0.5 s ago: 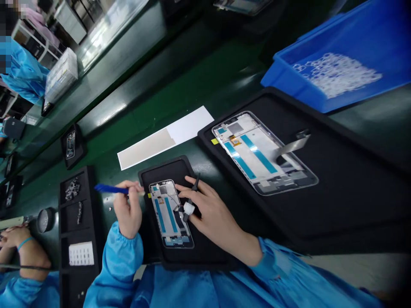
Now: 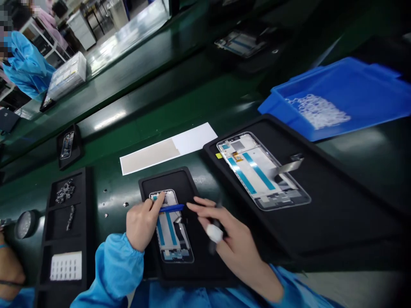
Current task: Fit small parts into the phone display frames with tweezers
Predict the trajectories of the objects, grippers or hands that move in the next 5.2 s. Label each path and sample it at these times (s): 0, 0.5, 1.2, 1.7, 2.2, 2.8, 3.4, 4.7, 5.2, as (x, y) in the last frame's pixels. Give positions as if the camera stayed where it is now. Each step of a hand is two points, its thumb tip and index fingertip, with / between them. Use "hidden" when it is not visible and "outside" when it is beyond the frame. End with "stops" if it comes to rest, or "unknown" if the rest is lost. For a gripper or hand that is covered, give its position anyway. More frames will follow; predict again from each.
blue pen-shaped tool with cream tip: (167, 209) (174, 198) (180, 166) (182, 165) (158, 180) (163, 179) (164, 180) (144, 235) (88, 194)
black tweezers: (215, 227) (275, 148) (190, 133) (191, 131) (211, 207) (190, 185) (189, 184) (216, 200) (236, 185)
black tray with phone display frame: (180, 227) (180, 227) (180, 227) (180, 227) (180, 227) (180, 227) (180, 227) (180, 227) (131, 170)
left hand: (149, 205)/(161, 193) (162, 193)/(165, 183) (166, 161)/(179, 152) (167, 162)/(179, 153) (160, 187)/(161, 191) (163, 188)/(163, 193) (163, 188)/(164, 192) (147, 237)/(145, 220) (102, 185)/(101, 172)
right hand: (202, 219)/(193, 215) (271, 135)/(253, 145) (182, 137)/(186, 139) (183, 131)/(187, 134) (194, 201)/(204, 214) (174, 186)/(180, 191) (171, 185)/(180, 191) (202, 193)/(199, 195) (228, 180)/(209, 173)

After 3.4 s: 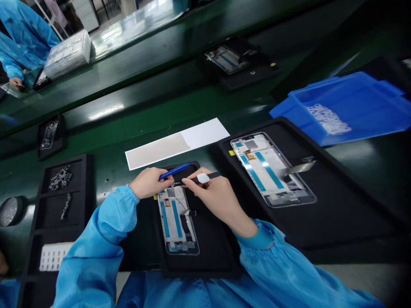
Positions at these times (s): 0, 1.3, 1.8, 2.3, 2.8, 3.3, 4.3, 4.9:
blue pen-shaped tool with cream tip: (172, 173) (148, 226) (94, 180) (138, 103) (219, 79) (161, 242) (139, 216) (118, 201)
black tweezers: (201, 178) (233, 194) (259, 179) (222, 189) (226, 188) (218, 191) (205, 196) (173, 200)
black tray with phone display frame: (189, 221) (189, 221) (140, 160) (110, 100) (96, 115) stops
black tray with phone display frame: (238, 64) (238, 64) (238, 64) (238, 64) (238, 64) (180, 158) (188, 230) (187, 232)
left hand: (171, 181)/(171, 185) (151, 229)/(148, 212) (111, 171)/(107, 158) (150, 106)/(142, 103) (217, 81)/(209, 81) (147, 226)/(160, 215) (142, 214)/(142, 205) (123, 201)/(125, 197)
right hand: (183, 178)/(189, 184) (221, 186)/(213, 189) (253, 174)/(229, 166) (214, 180)/(191, 172) (220, 172)/(195, 170) (226, 176)/(211, 162) (190, 189)/(185, 175) (165, 200)/(153, 193)

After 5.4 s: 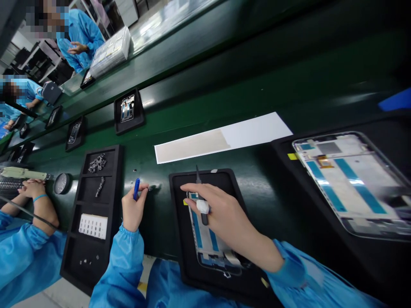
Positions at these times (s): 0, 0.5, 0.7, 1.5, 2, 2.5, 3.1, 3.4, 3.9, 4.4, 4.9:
blue pen-shaped tool with cream tip: (137, 190) (151, 216) (173, 233) (163, 234) (156, 236) (164, 249) (152, 202) (155, 188) (156, 189) (154, 204) (153, 214)
black tweezers: (201, 197) (207, 203) (213, 200) (224, 204) (222, 205) (224, 204) (231, 203) (235, 206) (233, 207) (228, 211) (232, 216)
left hand: (145, 189)/(146, 187) (161, 197)/(162, 197) (178, 204)/(182, 206) unknown
right hand: (190, 196)/(180, 190) (184, 201)/(180, 192) (188, 200)/(185, 191) (195, 199)/(196, 189) (195, 206)/(193, 191) (199, 212)/(192, 191) (203, 205)/(197, 188) (205, 203)/(200, 189) (204, 201)/(199, 188) (196, 202)/(200, 187) (199, 202)/(203, 188)

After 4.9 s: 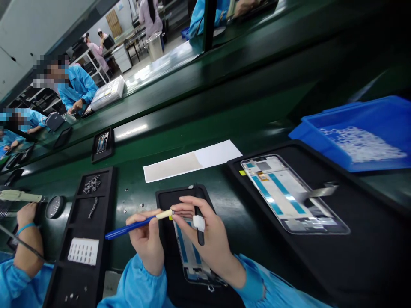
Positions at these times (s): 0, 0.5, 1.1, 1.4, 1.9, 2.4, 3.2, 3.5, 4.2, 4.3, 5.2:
blue pen-shaped tool with cream tip: (139, 225) (164, 210) (123, 180) (120, 181) (144, 204) (136, 204) (151, 217) (168, 231) (161, 225) (148, 215) (136, 205)
black tweezers: (199, 222) (207, 217) (203, 209) (203, 211) (203, 211) (189, 213) (181, 210) (188, 206) (206, 206) (207, 206) (209, 211)
left hand: (153, 215)/(143, 220) (175, 213)/(173, 207) (122, 184)/(122, 186) (120, 184)/(120, 184) (141, 208)/(143, 205) (143, 210)/(143, 201) (157, 213)/(155, 205) (165, 216)/(165, 201) (160, 224)/(162, 225) (152, 216)/(153, 218) (138, 206)/(138, 202)
right hand: (175, 213)/(178, 200) (187, 212)/(182, 201) (187, 210)/(181, 195) (187, 210)/(182, 197) (187, 209)/(183, 199) (176, 213)/(169, 203) (163, 210)/(164, 200) (169, 208)/(171, 201) (183, 203)/(185, 195) (184, 204)/(186, 196) (184, 209)/(188, 199)

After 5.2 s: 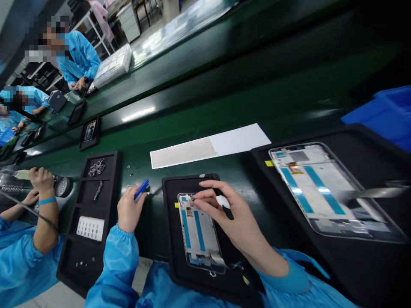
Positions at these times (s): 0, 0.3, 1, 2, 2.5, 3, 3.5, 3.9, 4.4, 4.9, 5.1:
blue pen-shaped tool with cream tip: (141, 190) (128, 203) (152, 202) (154, 207) (149, 196) (170, 191) (182, 192) stops
black tweezers: (223, 204) (218, 205) (208, 211) (218, 213) (222, 211) (226, 210) stops
left hand: (143, 192)/(143, 187) (130, 192)/(145, 203) (159, 193)/(165, 209) (163, 198)/(168, 209) (163, 190)/(165, 191) (182, 192)/(180, 187) (194, 193)/(193, 189) stops
right hand: (195, 199)/(199, 188) (193, 199)/(195, 189) (190, 210)/(185, 199) (201, 210)/(198, 191) unknown

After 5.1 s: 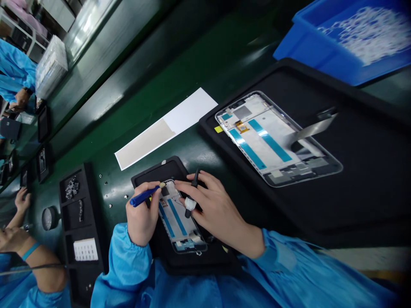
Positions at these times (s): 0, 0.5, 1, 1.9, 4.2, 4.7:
blue pen-shaped tool with cream tip: (146, 195) (152, 197) (124, 196) (174, 217) (118, 197) (124, 200)
black tweezers: (192, 193) (192, 193) (197, 196) (187, 178) hidden hidden
left hand: (158, 188)/(156, 186) (160, 190)/(161, 188) (133, 193)/(139, 193) (157, 210)/(166, 201) (122, 200)/(120, 196) (125, 199)/(126, 197)
right hand: (191, 196)/(170, 182) (192, 196)/(173, 185) (191, 193)/(176, 187) (165, 181)/(177, 183) unknown

